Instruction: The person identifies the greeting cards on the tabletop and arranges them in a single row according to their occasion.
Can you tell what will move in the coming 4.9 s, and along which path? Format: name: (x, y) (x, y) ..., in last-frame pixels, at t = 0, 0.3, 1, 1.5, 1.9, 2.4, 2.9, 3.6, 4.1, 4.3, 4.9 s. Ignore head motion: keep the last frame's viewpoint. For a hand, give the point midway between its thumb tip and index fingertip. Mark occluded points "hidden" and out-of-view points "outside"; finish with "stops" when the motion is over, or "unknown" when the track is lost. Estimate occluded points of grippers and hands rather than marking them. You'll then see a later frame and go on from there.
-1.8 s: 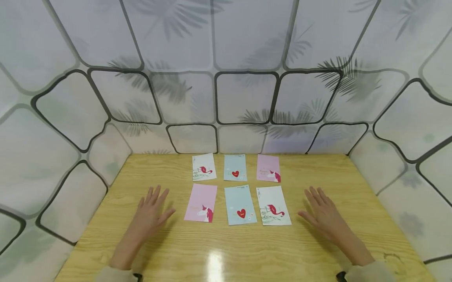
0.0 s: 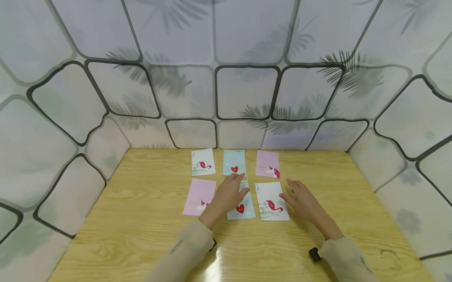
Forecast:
white flamingo greeting card: (272, 201) (272, 201) (272, 201) (272, 201) (273, 201) (273, 201) (272, 202) (273, 202) (277, 200) (280, 199) (312, 190)
left hand: (246, 181) (254, 180) (256, 188) (258, 189) (259, 188) (260, 187) (260, 186) (262, 185) (265, 183) (268, 181) (296, 170)
right hand: (283, 187) (280, 185) (275, 186) (276, 188) (275, 188) (276, 187) (279, 187) (282, 185) (288, 182) (291, 181) (320, 169)

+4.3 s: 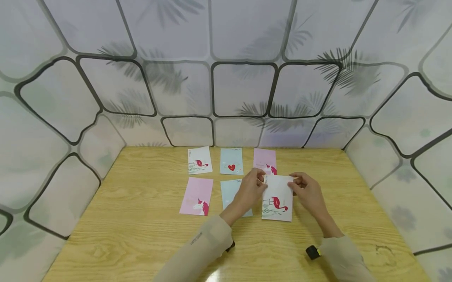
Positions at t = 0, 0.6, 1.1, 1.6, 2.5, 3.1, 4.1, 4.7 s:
white flamingo greeting card: (278, 198) (309, 189) (329, 188) (328, 197) (323, 210) (324, 212) stops
left hand: (265, 180) (294, 170) (312, 171) (308, 181) (304, 198) (307, 202) (306, 202) (301, 189)
right hand: (288, 180) (317, 168) (340, 165) (337, 174) (326, 191) (327, 194) (328, 192) (336, 185)

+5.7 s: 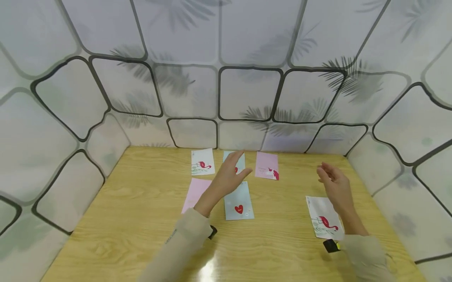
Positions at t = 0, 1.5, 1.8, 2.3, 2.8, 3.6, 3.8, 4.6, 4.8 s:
left hand: (248, 159) (185, 151) (182, 154) (179, 155) (183, 158) (188, 161) (189, 162) (191, 167) (191, 167)
right hand: (319, 166) (265, 149) (253, 151) (233, 154) (223, 155) (213, 157) (211, 160) stops

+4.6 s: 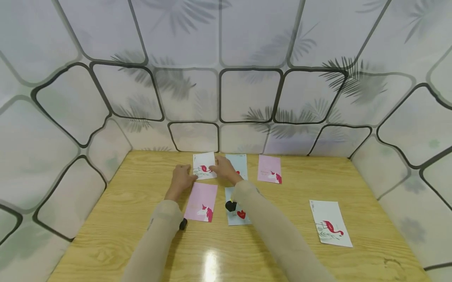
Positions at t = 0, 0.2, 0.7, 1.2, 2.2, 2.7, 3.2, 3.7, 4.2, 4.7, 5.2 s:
white flamingo greeting card: (205, 166) (205, 166) (204, 166) (204, 165) (202, 158) (206, 154) (214, 158) (221, 166) (230, 173) (235, 177) (237, 187)
left hand: (193, 171) (193, 171) (193, 171) (194, 171) (193, 164) (196, 159) (202, 163) (210, 171) (217, 178) (221, 177) (223, 165)
right hand: (212, 167) (211, 166) (210, 160) (212, 157) (212, 156) (216, 148) (224, 146) (234, 151) (243, 157) (248, 162) (248, 169)

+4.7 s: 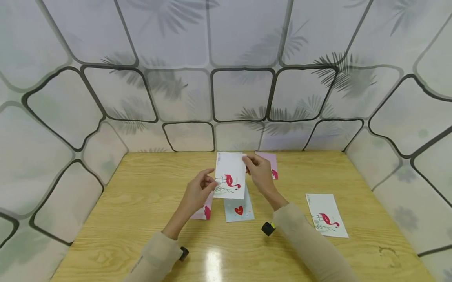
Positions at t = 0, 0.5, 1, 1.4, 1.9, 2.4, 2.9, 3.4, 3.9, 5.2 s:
white flamingo greeting card: (230, 175) (232, 184) (239, 191) (250, 195) (268, 196) (283, 203) (288, 208) (290, 211) stops
left hand: (216, 176) (218, 163) (225, 169) (236, 171) (253, 174) (268, 182) (274, 187) (275, 191) (275, 194) (276, 196)
right hand: (242, 159) (243, 167) (249, 173) (260, 175) (276, 177) (290, 183) (295, 190) (297, 194) stops

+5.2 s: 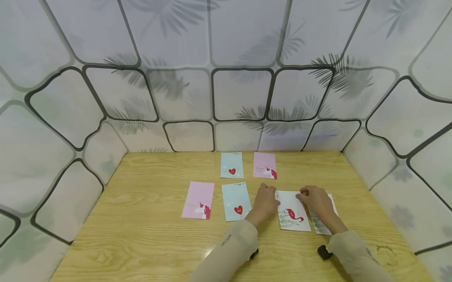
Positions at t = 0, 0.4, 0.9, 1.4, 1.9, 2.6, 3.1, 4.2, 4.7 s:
light blue greeting card with red heart: (237, 201) (237, 201) (237, 201) (237, 201) (237, 201) (237, 201) (237, 201) (240, 203) (248, 203)
left hand: (276, 196) (276, 195) (275, 190) (260, 185) (229, 177) (223, 180) (228, 184) (231, 189) (235, 181)
right hand: (298, 194) (298, 194) (298, 192) (293, 187) (277, 184) (249, 181) (245, 182) (244, 187) (254, 184)

